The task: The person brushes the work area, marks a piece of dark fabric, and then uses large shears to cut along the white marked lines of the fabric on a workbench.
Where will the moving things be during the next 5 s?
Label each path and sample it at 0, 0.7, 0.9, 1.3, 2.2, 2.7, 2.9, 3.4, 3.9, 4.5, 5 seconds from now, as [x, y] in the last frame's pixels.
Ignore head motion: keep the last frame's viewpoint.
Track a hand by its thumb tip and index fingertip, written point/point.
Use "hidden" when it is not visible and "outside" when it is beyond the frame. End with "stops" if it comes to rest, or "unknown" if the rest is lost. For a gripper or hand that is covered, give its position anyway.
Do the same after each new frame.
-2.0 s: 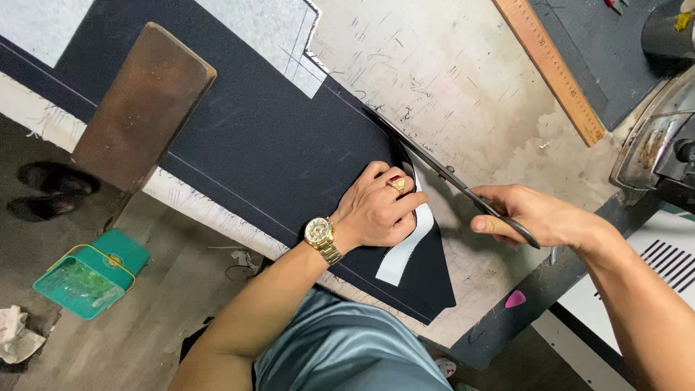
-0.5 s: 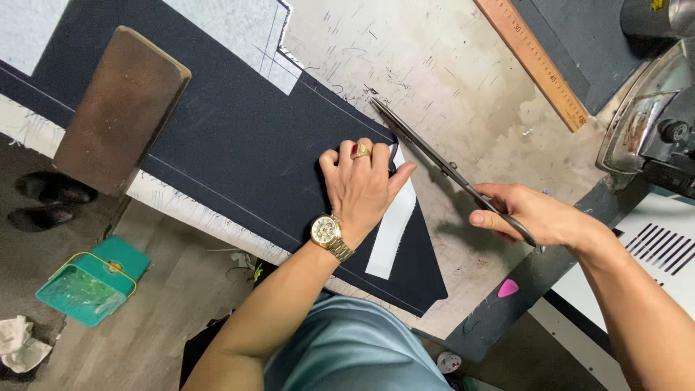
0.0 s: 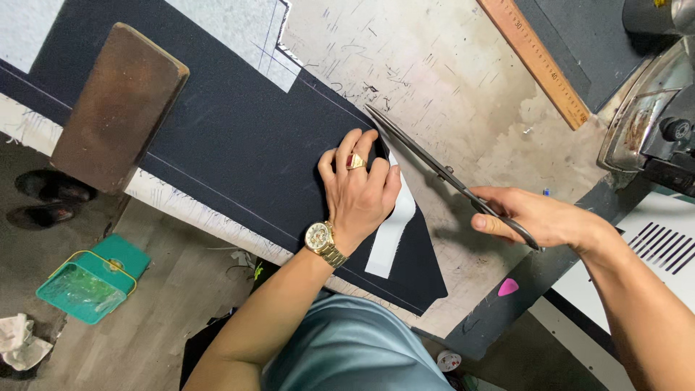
large metal tailor shears: [446, 175] [426, 156] [426, 157] [423, 157] [421, 159] [421, 160] [418, 155] [401, 146] [404, 146] [394, 136] [388, 131]
left hand: [395, 162]/[379, 175] [388, 166]/[375, 177] [385, 167]/[373, 178] [385, 169]/[373, 178] [385, 169]/[373, 178] [384, 169]/[372, 178] [382, 169]/[371, 180] [377, 169]/[367, 182] stops
right hand: [473, 223]/[460, 214] [449, 207]/[463, 207] [447, 209]/[451, 202] [441, 211]/[449, 203] [436, 213]/[450, 202] [439, 215]/[453, 206] [440, 212]/[441, 199] [417, 205]/[432, 193] [420, 202]/[427, 184] [415, 197]/[419, 182] [406, 195]/[413, 177]

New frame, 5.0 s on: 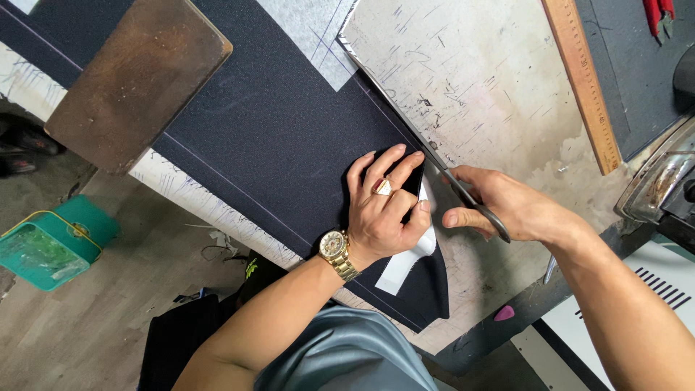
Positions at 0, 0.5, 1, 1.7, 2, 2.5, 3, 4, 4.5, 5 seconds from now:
large metal tailor shears: [430, 151] [433, 151] [422, 142] [458, 160] [520, 203] [523, 249] [505, 232] [451, 143] [411, 128] [369, 81]
dark fabric piece with white interfacing: [250, 115] [250, 115] [250, 115] [250, 115] [250, 115] [250, 115] [250, 115] [232, 71] [190, 51] [178, 14]
brown rectangular weight block: [139, 81] [139, 81] [139, 81] [139, 81] [139, 81] [153, 41] outside outside stops
left hand: [424, 199]/[411, 210] [424, 199]/[410, 210] [422, 200]/[410, 210] [434, 199]/[416, 200] [378, 196]/[385, 194] [177, 108]/[128, 36] [144, 18]/outside [301, 205]/[305, 152] [301, 66]/[316, 57] [328, 92]/[305, 67]
right hand: [441, 223]/[446, 202] [446, 225]/[454, 208] [434, 214]/[448, 202] [476, 235]/[461, 211] [499, 255]/[511, 264] [476, 282]/[498, 269] [448, 254]/[484, 248] [370, 204]/[409, 181] [349, 160]/[386, 157] [275, 119]/[322, 113]

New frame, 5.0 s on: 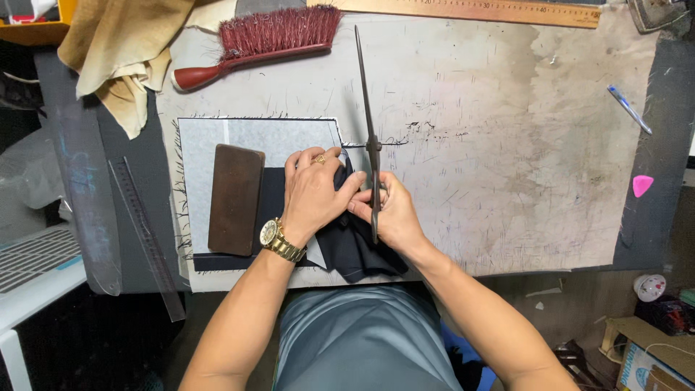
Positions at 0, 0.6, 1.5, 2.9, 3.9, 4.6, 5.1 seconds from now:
large metal tailor shears: [374, 146] [392, 221] [363, 210] [360, 207] [358, 202] [384, 201] [470, 222]
left hand: [360, 173]/[341, 169] [344, 165]/[341, 155] [335, 162]/[332, 164] [330, 162]/[328, 162] [328, 161]/[327, 162] [341, 163]/[334, 160] [216, 97]/[200, 75]
right hand: [349, 205]/[367, 180] [402, 257]/[401, 262] [356, 251]/[358, 250] [343, 253]/[356, 252] [339, 247]/[354, 249] [379, 232]/[369, 234] [453, 252]/[440, 251]

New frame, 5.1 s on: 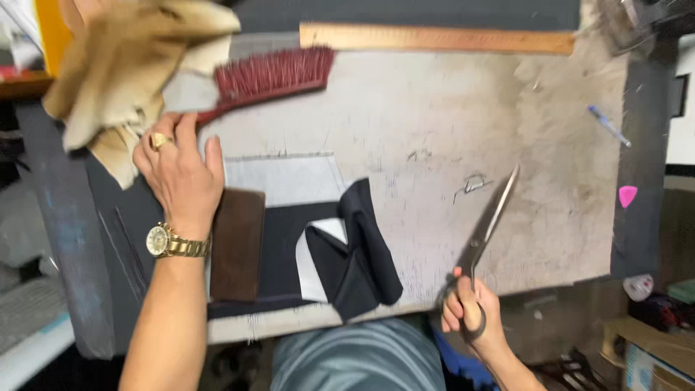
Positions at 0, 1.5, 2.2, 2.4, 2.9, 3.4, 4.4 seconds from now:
large metal tailor shears: [476, 245] outside [560, 212] [462, 169] [433, 169] [423, 152] [398, 153]
brown rectangular weight block: [238, 244] [238, 244] [238, 244] [238, 244] [235, 237] [222, 276] [222, 276]
red hand brush: [258, 85] [528, 144] [318, 125] [256, 65] [257, 54] stops
left hand: [217, 142]/[201, 122] [496, 186]/[484, 201] [300, 195]/[291, 176] [244, 114]/[231, 97] [261, 233]/[224, 216] [305, 230]/[298, 219] [308, 226]/[301, 213]
right hand: [463, 277]/[448, 276] [675, 362]/[667, 362] [547, 256]/[557, 260] [469, 216]/[488, 220] [470, 201]/[487, 196] [476, 170]/[486, 163] [441, 177]/[447, 167]

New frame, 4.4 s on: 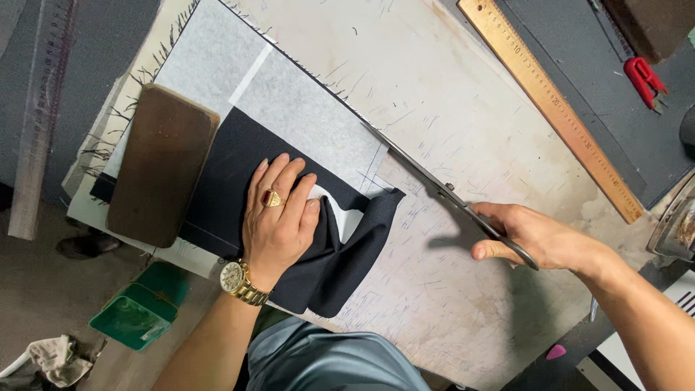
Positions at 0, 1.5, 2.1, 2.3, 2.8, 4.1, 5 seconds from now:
large metal tailor shears: [446, 191] [404, 167] [372, 148] [362, 147] [348, 144] [324, 121] [284, 102]
left hand: [312, 199]/[313, 176] [311, 195]/[310, 174] [309, 196]/[307, 173] [308, 194]/[306, 173] [306, 194]/[303, 172] stops
right hand: [472, 252]/[476, 241] [435, 231]/[451, 220] [411, 219]/[421, 199] [406, 216]/[418, 200] [402, 214]/[420, 202] [384, 195]/[397, 171] [361, 182]/[383, 167]

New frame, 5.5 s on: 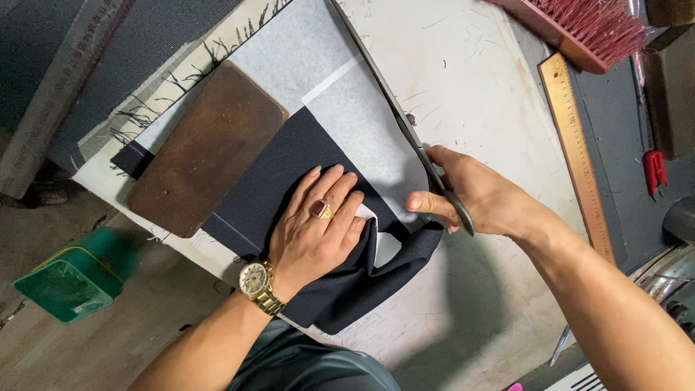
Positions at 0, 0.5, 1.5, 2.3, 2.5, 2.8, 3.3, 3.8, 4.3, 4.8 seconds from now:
large metal tailor shears: [406, 123] [402, 114] [500, 177] [536, 271] [558, 311] stops
dark fabric piece with white interfacing: [301, 155] [301, 155] [301, 155] [301, 155] [301, 155] [301, 155] [306, 175] outside [689, 382] outside
brown rectangular weight block: [207, 149] [207, 149] [207, 149] [207, 149] [214, 160] [219, 146] [53, 50] outside stops
thin frayed fabric trimming: hidden hidden [400, 72] outside hidden hidden hidden hidden hidden hidden
left hand: [363, 215]/[363, 192] [363, 214]/[362, 190] [370, 169]/[379, 147] [21, 348]/outside [197, 239]/[151, 202] [229, 200]/[192, 143] [96, 120]/[22, 37] [130, 199]/[104, 107] [333, 222]/[363, 239] outside
right hand: [401, 206]/[418, 186] [399, 200]/[415, 180] [480, 247]/[493, 217] [505, 312]/[525, 293] [519, 289]/[532, 296] [410, 141]/[442, 113] [314, 104]/[348, 111] unknown

